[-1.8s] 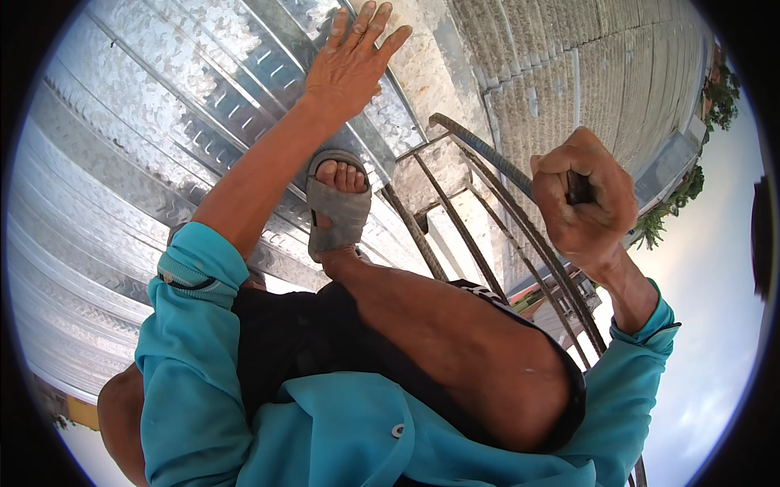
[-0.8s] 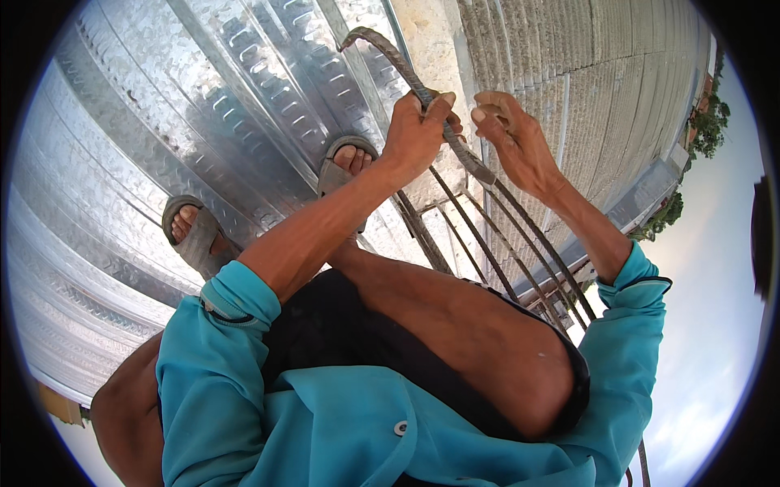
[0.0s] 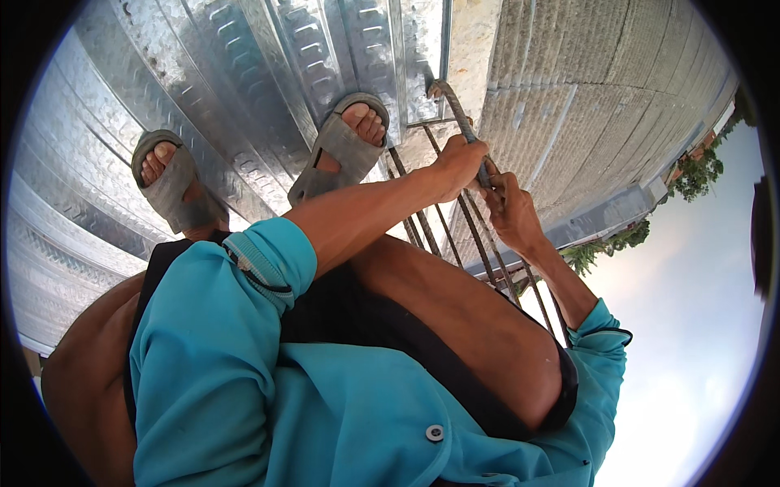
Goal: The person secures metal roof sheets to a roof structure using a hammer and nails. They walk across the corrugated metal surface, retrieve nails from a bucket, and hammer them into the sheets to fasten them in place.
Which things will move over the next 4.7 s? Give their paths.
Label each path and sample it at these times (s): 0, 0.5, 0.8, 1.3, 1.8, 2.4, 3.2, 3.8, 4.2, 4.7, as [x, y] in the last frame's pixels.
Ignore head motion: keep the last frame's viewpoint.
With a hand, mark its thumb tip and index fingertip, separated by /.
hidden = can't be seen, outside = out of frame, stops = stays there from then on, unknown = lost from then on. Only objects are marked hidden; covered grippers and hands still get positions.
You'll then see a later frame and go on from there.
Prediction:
hooked steel rebar crowbar: [468, 134] [464, 132] [455, 141] [450, 144] [458, 149] [459, 145] [537, 125] [508, 156] [504, 159] [502, 157]
left hand: [489, 147]/[483, 152] [484, 137]/[476, 141] [459, 133]/[446, 141] [459, 138]/[464, 140] [460, 138]/[464, 140] [459, 129]/[465, 137] [546, 137]/[544, 129] [503, 169]/[509, 165] stops
right hand: [487, 193]/[495, 184] [493, 191]/[503, 186] [503, 193]/[502, 181] [509, 194]/[505, 177] [494, 180]/[503, 178] [492, 173]/[507, 180] [591, 149]/[617, 139] [533, 206]/[549, 209] [531, 208]/[543, 210] [531, 204]/[541, 204]

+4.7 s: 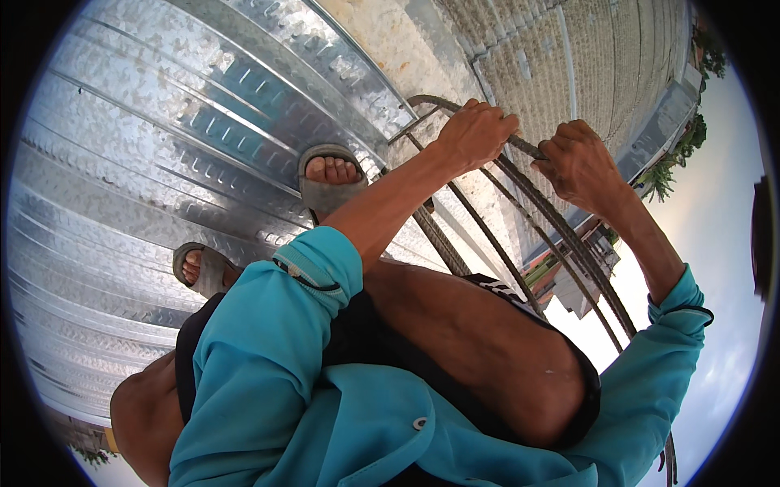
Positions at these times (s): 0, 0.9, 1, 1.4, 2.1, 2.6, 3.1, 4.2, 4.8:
hooked steel rebar crowbar: [490, 128] [482, 99] [480, 91] [480, 92] [471, 79] [482, 92] [478, 83] [467, 85] [473, 89]
left hand: [502, 134]/[503, 128] [381, 84]/[385, 73] stops
right hand: [539, 165]/[552, 160] [522, 107]/[530, 102] [526, 106]/[533, 102] [532, 106]/[531, 100] [524, 81]/[528, 80] [529, 105]/[536, 101] [528, 90]/[534, 87] [516, 89]/[520, 91] [526, 94]/[526, 92]

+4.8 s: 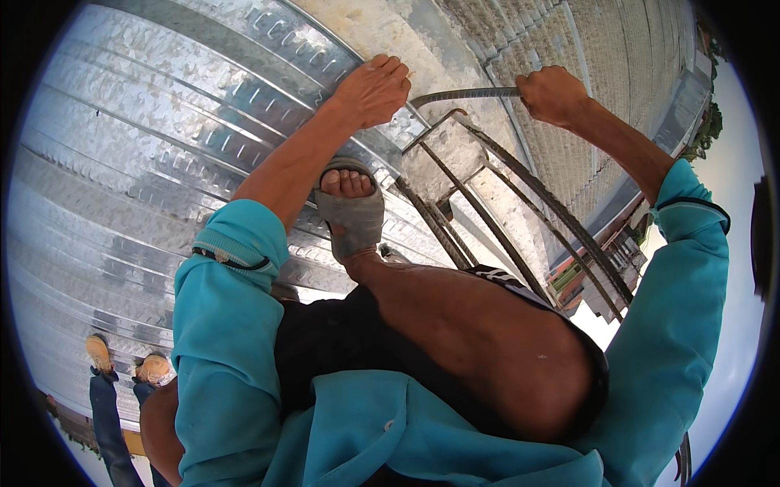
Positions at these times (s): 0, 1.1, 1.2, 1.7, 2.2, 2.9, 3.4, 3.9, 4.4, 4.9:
hooked steel rebar crowbar: [481, 93] [478, 87] [469, 84] [479, 75] [468, 84] [512, 77] [464, 143] [494, 152] [503, 142] [519, 137]
left hand: [395, 97]/[391, 87] [399, 101]/[395, 88] [397, 102]/[391, 89] [394, 94]/[389, 81] [394, 100]/[389, 86] [401, 101]/[414, 58] [402, 100]/[415, 58] [409, 103]/[415, 68] [414, 99]/[419, 62] [436, 98]/[435, 62]
right hand: [535, 94]/[535, 91] [527, 85]/[530, 82] [522, 84]/[525, 80] [529, 85]/[533, 82] [520, 81]/[523, 75] [551, 100]/[576, 102] [509, 155]/[521, 159] [538, 180]/[554, 186] [537, 162]/[551, 172] [567, 156]/[577, 148]

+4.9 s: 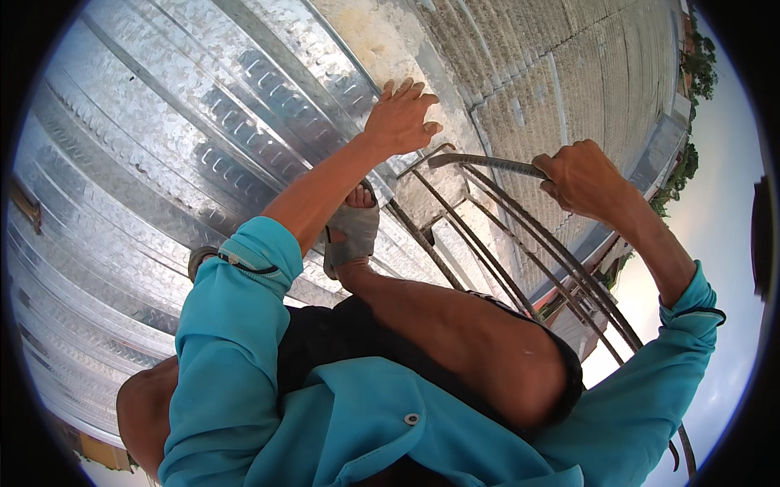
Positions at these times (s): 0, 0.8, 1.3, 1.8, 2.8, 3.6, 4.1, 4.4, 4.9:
hooked steel rebar crowbar: [502, 164] [437, 161] [433, 169] [425, 189] [436, 184] [456, 174] [480, 182] [454, 186] [460, 179]
left hand: [434, 131]/[436, 100] [442, 154]/[453, 164] [439, 169]/[455, 176] [430, 183]/[450, 190] [452, 171]/[456, 175] [465, 162]/[473, 173] [436, 105]/[433, 83] [424, 106]/[431, 87] [417, 100]/[430, 82]
right hand: [542, 179]/[550, 173] [488, 212]/[476, 178] [491, 233]/[471, 199] [486, 252]/[466, 216] [474, 260]/[477, 236] [492, 226]/[490, 200] [518, 203]/[513, 195] [484, 196]/[482, 194] [505, 198]/[503, 196]

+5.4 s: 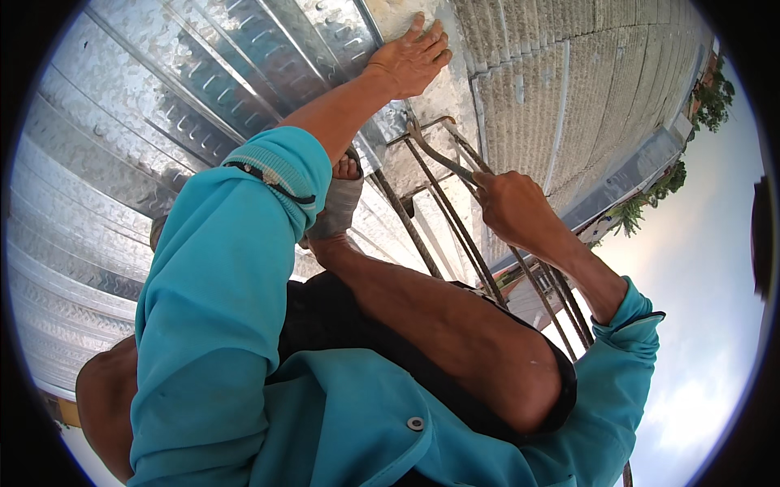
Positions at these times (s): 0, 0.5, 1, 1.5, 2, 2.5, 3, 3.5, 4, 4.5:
hooked steel rebar crowbar: [453, 167] [450, 167] [454, 174] [484, 120] [464, 161] [447, 167] [426, 169] [424, 172] [441, 167] [433, 173]
left hand: [427, 65]/[445, 48] [427, 66]/[448, 49] [433, 64]/[451, 48] [493, 142]/[510, 120] [462, 174]/[478, 165] [465, 179]/[471, 172] [436, 181]/[438, 178] [435, 183]/[437, 180] [444, 184]/[446, 181] [444, 179]/[443, 173]
right hand: [489, 198]/[480, 181] [482, 202]/[481, 187] [484, 208]/[486, 191] [531, 183]/[523, 158] [511, 223]/[509, 194] [455, 236]/[459, 236] [415, 231]/[416, 237] [408, 227]/[403, 244] [428, 231]/[438, 247] [455, 227]/[465, 234]

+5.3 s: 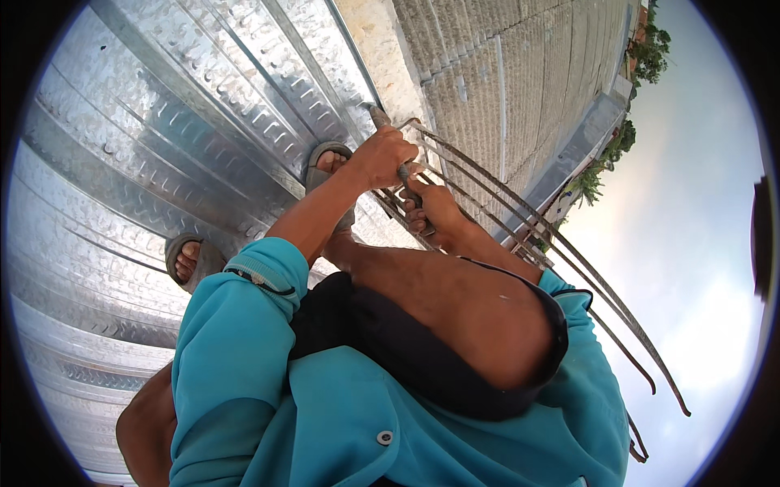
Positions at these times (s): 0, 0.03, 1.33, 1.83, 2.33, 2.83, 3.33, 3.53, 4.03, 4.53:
hooked steel rebar crowbar: [397, 158] [397, 159] [411, 160] [423, 156] [411, 160] [409, 159] [404, 164] [401, 161] [397, 162] [403, 150]
left hand: [414, 168]/[402, 162] [416, 169]/[402, 163] [426, 175]/[432, 171] [438, 177]/[438, 171] [437, 183]/[434, 174] [436, 179]/[430, 170] [425, 190]/[422, 178] [421, 187]/[419, 177] [416, 181]/[407, 170] [421, 170]/[419, 158]
right hand: [411, 179]/[405, 194] [409, 180]/[404, 195] [433, 176]/[433, 196] [444, 178]/[446, 201] [441, 196]/[443, 198] [436, 191]/[440, 194] [421, 178]/[422, 195] [418, 178]/[422, 194] [412, 167]/[419, 187] [413, 222]/[419, 198]

